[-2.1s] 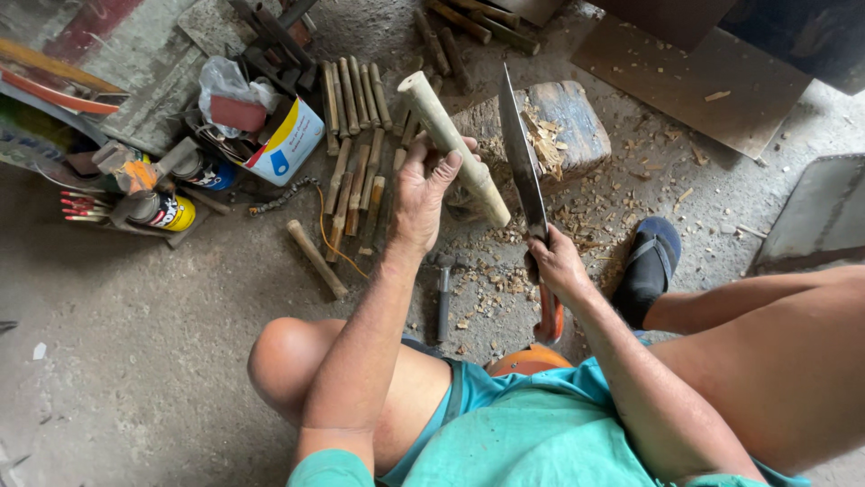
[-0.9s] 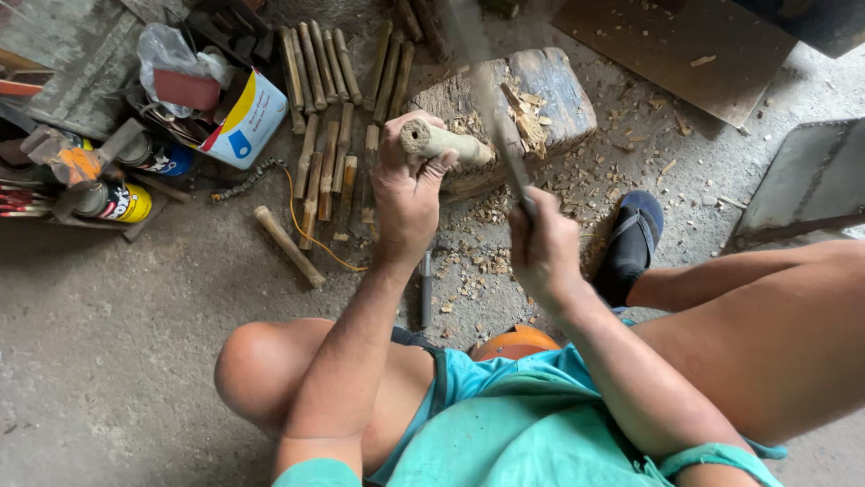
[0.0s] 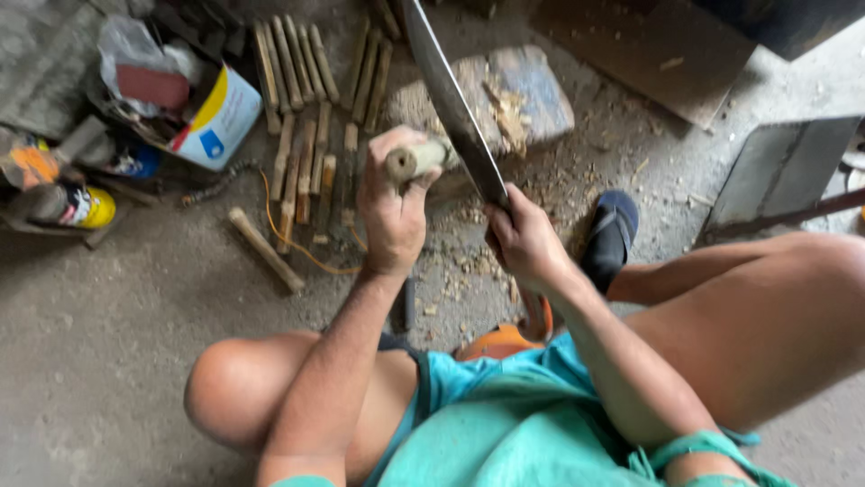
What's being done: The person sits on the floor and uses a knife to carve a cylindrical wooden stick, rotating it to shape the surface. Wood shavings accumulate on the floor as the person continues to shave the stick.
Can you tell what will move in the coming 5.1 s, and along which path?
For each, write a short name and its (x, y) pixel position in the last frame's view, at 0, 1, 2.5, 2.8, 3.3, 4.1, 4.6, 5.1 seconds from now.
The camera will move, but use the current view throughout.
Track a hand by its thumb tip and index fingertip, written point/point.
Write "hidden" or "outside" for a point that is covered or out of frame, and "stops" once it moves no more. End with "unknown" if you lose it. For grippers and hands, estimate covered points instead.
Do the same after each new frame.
pale cylindrical wooden stick: (422, 158) (419, 168) (422, 174) (427, 163) (425, 163) (412, 158) (409, 169) (402, 163)
large knife with wooden handle: (472, 149) (449, 141) (476, 155) (527, 132) (478, 142) (499, 135) (469, 153) (456, 142)
left hand: (442, 168)/(418, 141) (445, 172)/(415, 147) (438, 183)/(409, 164) (439, 178)/(414, 157) (445, 171)/(416, 143) (431, 172)/(403, 148) (429, 174)/(408, 152) (422, 168)/(388, 144)
right hand: (487, 204)/(490, 206) (478, 200)/(483, 197) (478, 216)/(478, 223) (509, 212)/(508, 212) (487, 207)/(483, 211) (495, 209)/(492, 209) (481, 227)/(479, 230) (471, 220)/(468, 224)

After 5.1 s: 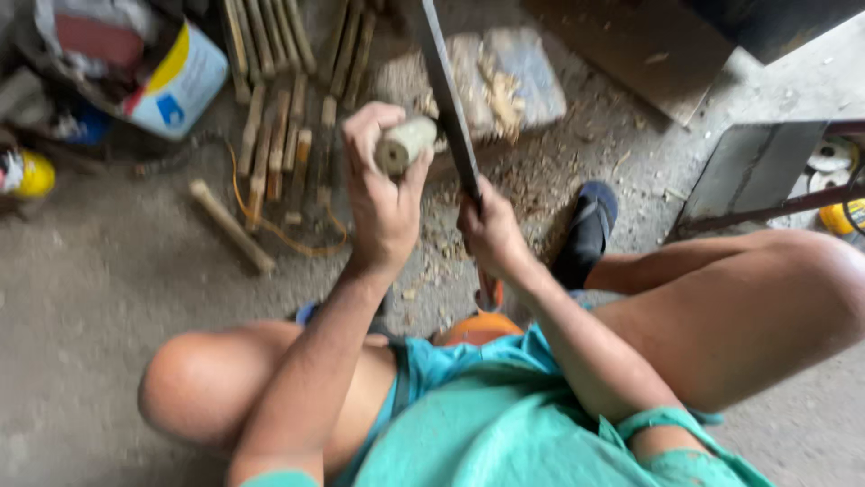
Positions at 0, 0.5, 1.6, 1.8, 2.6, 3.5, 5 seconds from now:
pale cylindrical wooden stick: (407, 143) (418, 133) (398, 139) (401, 128) (409, 146) (402, 150) (443, 160)
large knife with wooden handle: (453, 122) (468, 112) (468, 122) (547, 98) (459, 115) (462, 129) (536, 121)
left hand: (427, 149)/(395, 122) (432, 144)/(401, 115) (414, 150)/(385, 126) (421, 144)/(389, 115) (424, 162)/(398, 134) (420, 160)/(392, 138) (442, 189)/(443, 156)
right hand: (464, 205)/(460, 208) (481, 196)/(480, 189) (481, 199)/(474, 205) (521, 190)/(505, 184) (469, 210)/(467, 203) (462, 200)/(462, 214) (502, 198)/(495, 203)

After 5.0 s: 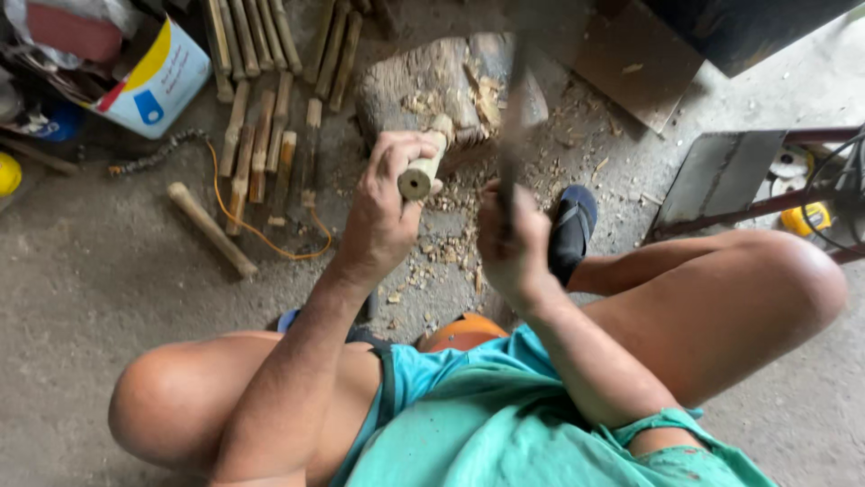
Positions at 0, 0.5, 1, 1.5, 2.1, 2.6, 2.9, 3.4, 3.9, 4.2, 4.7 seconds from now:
pale cylindrical wooden stick: (427, 157) (437, 172) (459, 186) (448, 189) (386, 122) (401, 118) (404, 130) (409, 132) (413, 131) (403, 135) (405, 139)
large knife with wooden handle: (514, 122) (503, 134) (491, 134) (473, 139) (490, 126) (488, 119) (408, 122) (438, 115) (481, 122) (434, 127) (441, 137)
left hand: (427, 187)/(428, 152) (425, 208)/(446, 173) (466, 234)/(488, 216) (410, 173)/(384, 116) (380, 123)/(347, 80) (400, 124)/(371, 89) (407, 138)/(379, 105) (413, 145)/(383, 113) (412, 150)/(388, 116) (411, 152)/(385, 120) (410, 153)/(387, 125)
right hand: (483, 195)/(477, 200) (488, 213)/(484, 215) (487, 188)/(470, 198) (464, 234)/(463, 218) (490, 193)/(476, 194) (491, 202)/(489, 182) (446, 196)/(452, 195) (459, 197)/(462, 196) (478, 206)/(475, 212) (468, 205)/(469, 200) (458, 215)/(456, 219)

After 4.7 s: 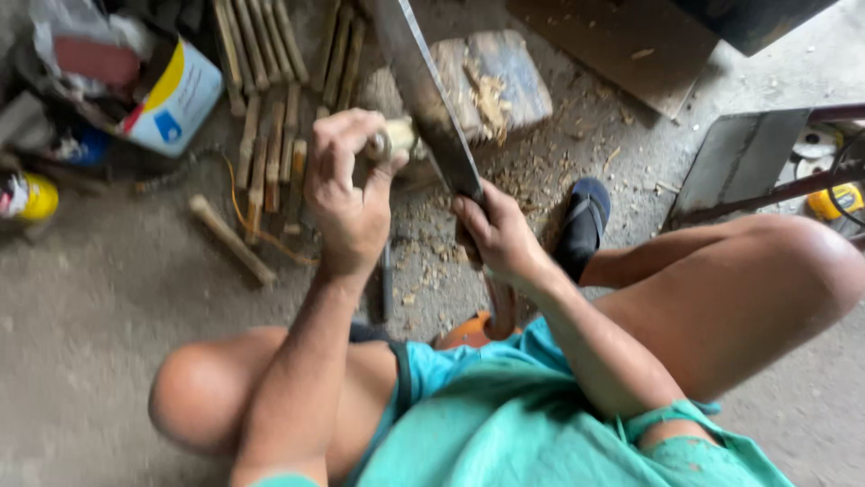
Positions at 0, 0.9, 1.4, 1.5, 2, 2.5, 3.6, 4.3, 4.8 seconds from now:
large knife with wooden handle: (441, 133) (413, 120) (469, 118) (419, 108) (464, 95) (436, 121) (424, 103) (437, 126) (451, 132)
left hand: (404, 152)/(378, 127) (419, 150)/(390, 123) (415, 148)/(385, 119) (421, 144)/(393, 112) (401, 145)/(389, 112) (410, 156)/(368, 116) (415, 153)/(381, 124) (404, 157)/(376, 122) (401, 146)/(366, 116)
right hand: (460, 211)/(459, 216) (453, 198)/(460, 195) (488, 187)/(482, 186) (454, 186)/(459, 180) (486, 191)/(488, 177) (461, 196)/(459, 196) (448, 191)/(455, 188) (450, 218)/(448, 224) (470, 201)/(476, 198)

